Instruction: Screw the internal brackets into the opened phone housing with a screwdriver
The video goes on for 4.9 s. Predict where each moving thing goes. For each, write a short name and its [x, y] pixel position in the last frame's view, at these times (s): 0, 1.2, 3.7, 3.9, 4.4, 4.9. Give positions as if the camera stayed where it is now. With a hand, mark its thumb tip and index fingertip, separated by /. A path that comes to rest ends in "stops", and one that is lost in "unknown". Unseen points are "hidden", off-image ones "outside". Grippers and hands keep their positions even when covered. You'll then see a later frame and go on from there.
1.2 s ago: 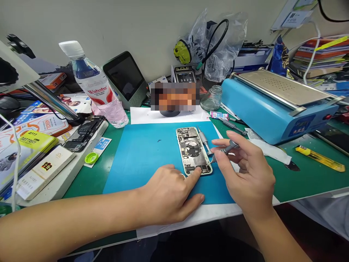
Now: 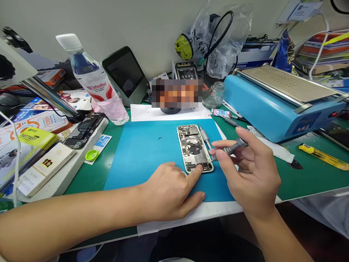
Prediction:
grey precision screwdriver: [230, 149] [229, 148] [256, 150] [228, 148] [220, 157] [222, 157]
left hand: [204, 193]/[200, 170] [204, 193]/[200, 170] [203, 193]/[203, 170] [204, 194]/[203, 168] [204, 193]/[204, 164] [204, 192]/[203, 165]
right hand: [216, 153]/[237, 128] [215, 152]/[234, 126] [235, 164]/[208, 161] [224, 159]/[207, 151] [214, 169]/[204, 161] [215, 169]/[204, 163]

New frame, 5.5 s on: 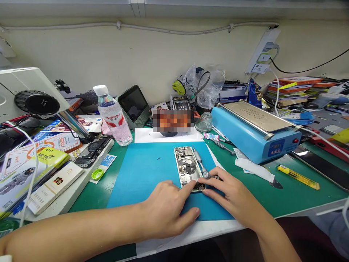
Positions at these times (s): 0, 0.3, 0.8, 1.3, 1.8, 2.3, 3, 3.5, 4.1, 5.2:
grey precision screwdriver: [209, 175] [209, 174] [209, 175] [209, 176] [209, 175] [210, 173] [220, 169] [224, 166] [219, 168] [219, 167]
small black phone speaker module: [200, 186] [200, 186] [201, 185] [201, 186] [201, 186] [202, 184] [207, 172] [211, 167] [211, 163] [208, 162]
left hand: [197, 210]/[196, 183] [197, 209]/[198, 182] [199, 207]/[204, 190] [198, 209]/[205, 191] [199, 210]/[205, 189] [200, 212]/[206, 186] [197, 200]/[201, 183] [200, 216]/[208, 210] [196, 220]/[209, 226] [195, 217]/[206, 224]
right hand: [204, 187]/[196, 182] [205, 187]/[198, 182] [205, 186]/[196, 181] [205, 186]/[198, 182] [204, 186]/[198, 179] [206, 186]/[199, 178] [210, 176]/[206, 168] [212, 171]/[212, 164] [211, 165]/[212, 164] [213, 165]/[212, 162]

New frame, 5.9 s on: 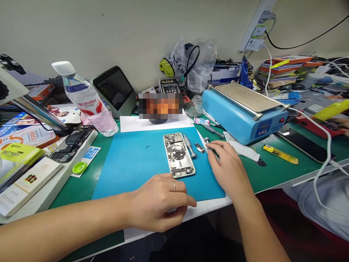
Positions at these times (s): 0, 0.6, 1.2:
grey precision screwdriver: [212, 148] [210, 150] [221, 147]
left hand: [186, 207]/[197, 209] [181, 208]/[194, 210] [183, 213]/[197, 221]
right hand: [210, 149]/[205, 145] [209, 150]/[207, 144] [227, 149]/[219, 140]

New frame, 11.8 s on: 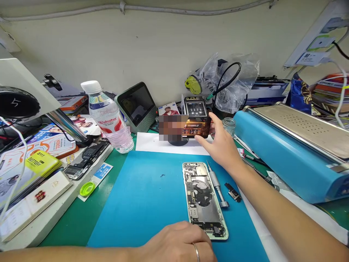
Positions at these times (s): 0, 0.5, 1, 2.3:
right hand: [198, 135]/[207, 112] [200, 134]/[210, 112] [209, 130]/[205, 117] [205, 134]/[208, 111]

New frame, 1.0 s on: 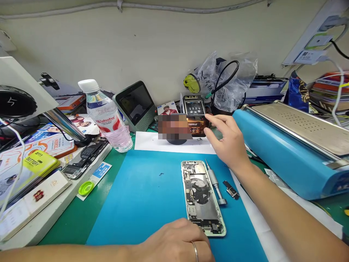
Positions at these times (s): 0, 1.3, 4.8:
right hand: [208, 128]/[203, 115] [203, 132]/[206, 109] [185, 136]/[185, 115]

